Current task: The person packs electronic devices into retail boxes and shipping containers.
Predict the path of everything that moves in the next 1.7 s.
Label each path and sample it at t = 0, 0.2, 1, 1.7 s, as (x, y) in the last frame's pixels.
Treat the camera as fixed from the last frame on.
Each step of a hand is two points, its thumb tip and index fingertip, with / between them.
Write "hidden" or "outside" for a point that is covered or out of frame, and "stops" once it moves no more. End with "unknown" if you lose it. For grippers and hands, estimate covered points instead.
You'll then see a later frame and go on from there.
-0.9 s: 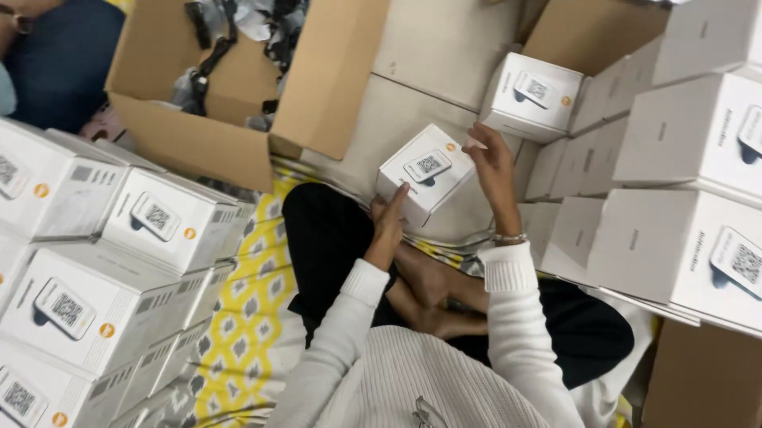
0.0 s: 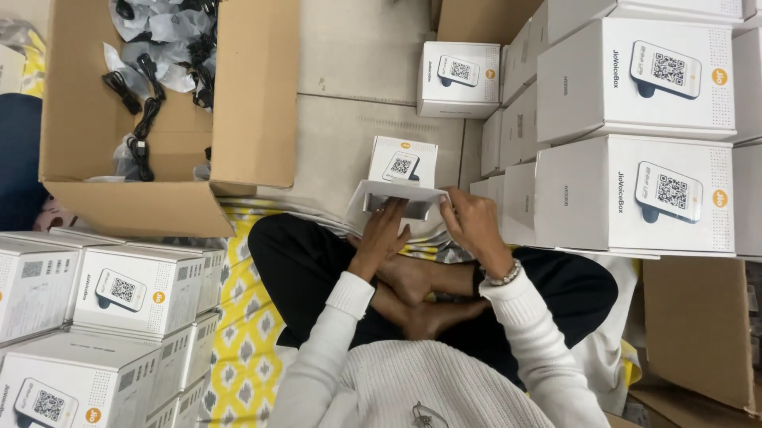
white JioVoiceBox retail box: (398, 187) (403, 180) (384, 195) (384, 195)
left hand: (406, 228)/(404, 201) (410, 233)/(404, 203) (426, 247)/(421, 221) (564, 349)/(598, 340)
right hand: (443, 197)/(444, 195) (453, 147)/(473, 131) (462, 257)/(456, 228) outside

